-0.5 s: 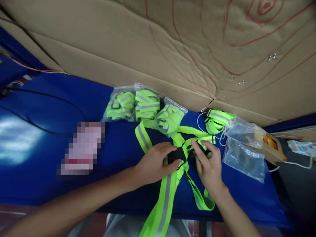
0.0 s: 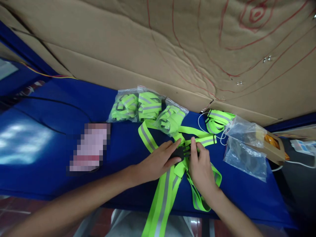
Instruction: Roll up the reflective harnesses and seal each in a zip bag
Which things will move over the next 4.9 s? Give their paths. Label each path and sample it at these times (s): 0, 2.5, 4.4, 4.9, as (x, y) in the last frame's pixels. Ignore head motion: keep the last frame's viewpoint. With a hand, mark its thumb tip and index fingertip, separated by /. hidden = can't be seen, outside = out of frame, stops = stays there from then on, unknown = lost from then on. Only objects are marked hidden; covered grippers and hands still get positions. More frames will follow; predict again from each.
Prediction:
neon green reflective harness: (178, 165) (190, 171) (245, 162) (228, 144)
left hand: (181, 159)/(184, 141) (205, 166)/(209, 160) outside/(203, 234) (168, 205)/(173, 178)
right hand: (197, 157)/(194, 139) (201, 172)/(202, 129) unknown

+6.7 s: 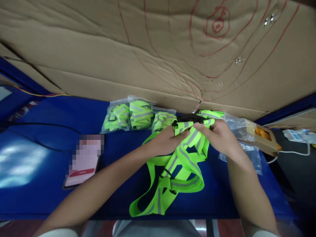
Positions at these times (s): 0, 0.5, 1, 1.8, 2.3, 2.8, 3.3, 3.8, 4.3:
neon green reflective harness: (182, 158) (180, 154) (175, 159) (176, 162) (175, 166) (171, 171) (177, 160) (173, 164) (186, 152)
left hand: (191, 132)/(195, 128) (190, 126)/(192, 126) (194, 129)/(200, 126) (194, 144)/(195, 141) (199, 159)/(202, 157) unknown
right hand: (196, 124)/(194, 127) (202, 122)/(199, 125) (205, 118)/(189, 121) (188, 133)/(189, 125) (192, 126)/(195, 129) (180, 141)/(179, 126) (194, 123)/(192, 127) (180, 144)/(178, 122) (192, 127)/(195, 124)

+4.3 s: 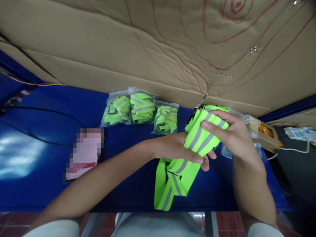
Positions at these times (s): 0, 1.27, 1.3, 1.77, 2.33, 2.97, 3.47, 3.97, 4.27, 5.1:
neon green reflective harness: (193, 148) (171, 148) (172, 148) (175, 144) (179, 150) (191, 146) (192, 138) (197, 131) (200, 130) (201, 127)
right hand: (201, 123)/(203, 120) (173, 158)/(170, 125) (173, 156)/(171, 124) (181, 139)/(186, 113) (183, 170)/(176, 142) (198, 140)/(191, 136) (191, 128)/(193, 113) (195, 123)/(206, 98) (194, 121)/(205, 99) (199, 125)/(205, 102)

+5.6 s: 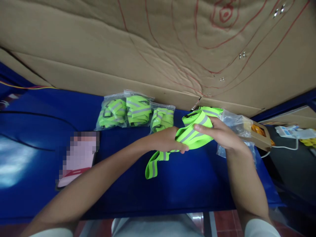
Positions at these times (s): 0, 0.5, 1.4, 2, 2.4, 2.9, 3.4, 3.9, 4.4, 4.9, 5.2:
neon green reflective harness: (192, 133) (193, 135) (181, 135) (190, 130) (195, 136) (196, 136) (191, 136) (186, 131) (210, 120) (201, 134) (198, 136)
left hand: (189, 150)/(186, 152) (189, 154)/(191, 146) (192, 154)/(193, 149) (197, 152)/(197, 146) (197, 159)/(196, 161) (197, 161)/(194, 168) (197, 151)/(198, 160) (198, 142)/(200, 150) (194, 125)/(196, 147) (194, 135)/(184, 132) (196, 141)/(195, 130)
right hand: (193, 128)/(188, 122) (195, 127)/(187, 129) (178, 135)/(178, 115) (187, 125)/(189, 110) (196, 125)/(194, 127) (195, 116)/(185, 123) (205, 113)/(187, 117) (182, 136)/(180, 114) (215, 116)/(200, 112) (207, 133)/(197, 127) (194, 138)/(196, 128)

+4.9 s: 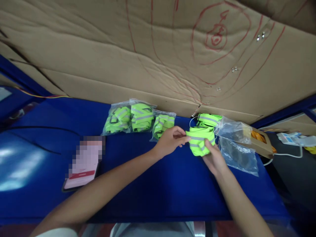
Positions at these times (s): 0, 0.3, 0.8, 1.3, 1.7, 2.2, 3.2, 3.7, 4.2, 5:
neon green reflective harness: (201, 140) (199, 142) (194, 143) (184, 163) (189, 185) (186, 184) (181, 168) (181, 163) (179, 160) (186, 167)
clear zip bag: (239, 157) (239, 157) (239, 157) (239, 157) (232, 156) (194, 152) (201, 145) (200, 140) (201, 146) (193, 142)
left hand: (194, 141)/(184, 138) (196, 146)/(195, 137) (198, 147)/(192, 136) (183, 163)/(187, 153) (187, 190)/(194, 173) (189, 191)/(193, 175) (186, 170)/(186, 163) (183, 165)/(183, 156) (182, 163)/(180, 158) (183, 168)/(177, 170)
right hand: (207, 139)/(197, 133) (194, 144)/(197, 134) (197, 144)/(191, 136) (217, 150)/(223, 151) (217, 168)/(219, 166) (199, 176)/(198, 178) (199, 181)/(194, 177) (198, 169)/(196, 168) (189, 178)/(189, 176) (185, 171)/(186, 161)

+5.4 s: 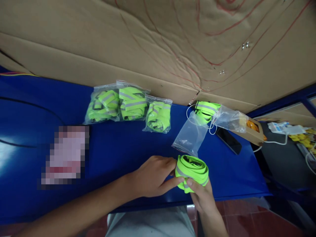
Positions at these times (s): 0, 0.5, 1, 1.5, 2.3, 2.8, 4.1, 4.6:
neon green reflective harness: (192, 173) (199, 179) (207, 184) (227, 181) (203, 159) (191, 150) (183, 148) (162, 149)
clear zip bag: (191, 134) (194, 139) (194, 143) (194, 142) (168, 145) (158, 142) (159, 148) (168, 151)
left hand: (184, 179)/(176, 174) (180, 150)/(177, 150) (176, 156)/(204, 156) (184, 167)/(220, 153) (187, 162)/(207, 143) (182, 156)/(189, 135) (182, 159)/(188, 134) (192, 158)/(207, 140)
right hand: (186, 180)/(184, 160) (197, 183)/(194, 165) (205, 185)/(201, 170) (224, 180)/(218, 168) (195, 164)/(190, 147) (192, 145)/(190, 142) (192, 145)/(191, 137) (194, 160)/(182, 150)

